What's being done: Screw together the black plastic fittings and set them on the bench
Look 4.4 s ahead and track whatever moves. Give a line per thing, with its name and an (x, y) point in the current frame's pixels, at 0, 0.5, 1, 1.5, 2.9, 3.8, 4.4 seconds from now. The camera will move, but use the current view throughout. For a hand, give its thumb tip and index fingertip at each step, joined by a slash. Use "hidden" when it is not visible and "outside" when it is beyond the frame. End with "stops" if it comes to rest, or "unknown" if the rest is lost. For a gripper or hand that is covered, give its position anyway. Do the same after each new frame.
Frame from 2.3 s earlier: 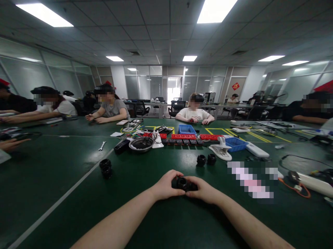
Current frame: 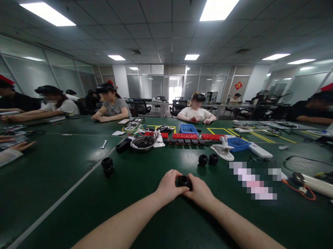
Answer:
right hand: (184, 191)/(186, 184) (186, 195)/(186, 189) (186, 198)/(183, 182) (185, 192)/(188, 185) (188, 196)/(184, 186) (187, 195)/(182, 182) (183, 194)/(183, 180)

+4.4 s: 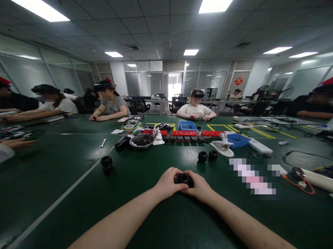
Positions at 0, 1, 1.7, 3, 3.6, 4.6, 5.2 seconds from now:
right hand: (183, 190)/(183, 177) (187, 197)/(183, 183) (186, 193)/(183, 182) (183, 191)/(184, 181) (185, 191)/(188, 183) (184, 190)/(188, 183) (185, 194)/(187, 185)

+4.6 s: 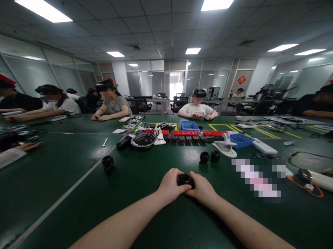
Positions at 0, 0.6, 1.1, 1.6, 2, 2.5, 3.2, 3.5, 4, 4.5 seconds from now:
right hand: (186, 191)/(189, 184) (186, 195)/(188, 186) (189, 195)/(185, 185) (186, 190)/(188, 183) (190, 197)/(186, 187) (186, 192)/(186, 183) (186, 191)/(187, 181) (191, 195)/(184, 184) (186, 191)/(188, 183) (189, 195)/(189, 188)

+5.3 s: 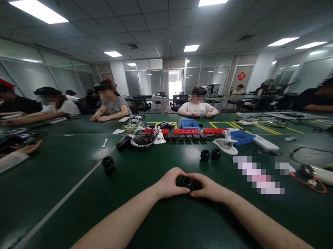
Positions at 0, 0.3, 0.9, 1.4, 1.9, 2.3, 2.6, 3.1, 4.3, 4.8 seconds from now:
left hand: (189, 192)/(188, 180) (192, 194)/(190, 179) (190, 189)/(187, 177) (187, 197)/(185, 181) (189, 195)/(185, 176) (185, 198)/(188, 179) (187, 198)/(184, 181) (185, 198)/(188, 180) (186, 194)/(183, 181) (188, 199)/(188, 182)
right hand: (192, 195)/(184, 178) (190, 193)/(188, 184) (190, 192)/(185, 180) (185, 199)/(186, 187) (186, 198)/(180, 182) (189, 201)/(184, 189) (183, 198)/(187, 187) (190, 201)/(185, 188) (182, 199)/(186, 185) (189, 202)/(187, 189)

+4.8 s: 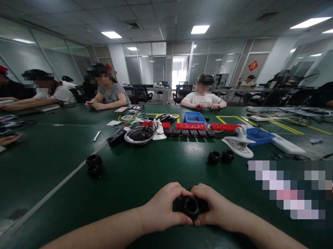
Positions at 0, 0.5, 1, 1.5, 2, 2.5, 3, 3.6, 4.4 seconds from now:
black plastic threaded fitting: (190, 207) (189, 202) (190, 206) (189, 204) (187, 199) (189, 204) (187, 198) stops
left hand: (192, 227)/(193, 199) (190, 219)/(191, 196) (193, 226)/(188, 200) (188, 221)/(193, 196) (189, 213)/(186, 193) (192, 222)/(188, 199) (190, 214)/(187, 188) (189, 210)/(185, 190) (190, 213)/(187, 193)
right hand: (194, 227)/(191, 206) (190, 227)/(185, 198) (188, 224)/(192, 205) (198, 226)/(186, 200) (186, 219)/(189, 197) (191, 221)/(192, 204) (190, 224)/(183, 188) (186, 211)/(193, 200) (187, 213)/(191, 199)

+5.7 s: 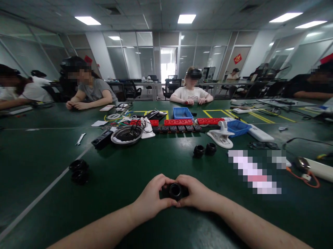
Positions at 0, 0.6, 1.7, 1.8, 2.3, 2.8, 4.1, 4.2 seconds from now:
left hand: (176, 203)/(176, 186) (173, 205)/(177, 187) (160, 181)/(155, 167) (157, 180)/(154, 167) (164, 182)/(153, 169) (165, 185)/(154, 171) (158, 200)/(153, 176) (155, 187)/(152, 169)
right hand: (176, 208)/(176, 192) (180, 206)/(176, 195) (193, 175)/(196, 190) (194, 175)/(193, 183) (180, 178)/(188, 165) unknown

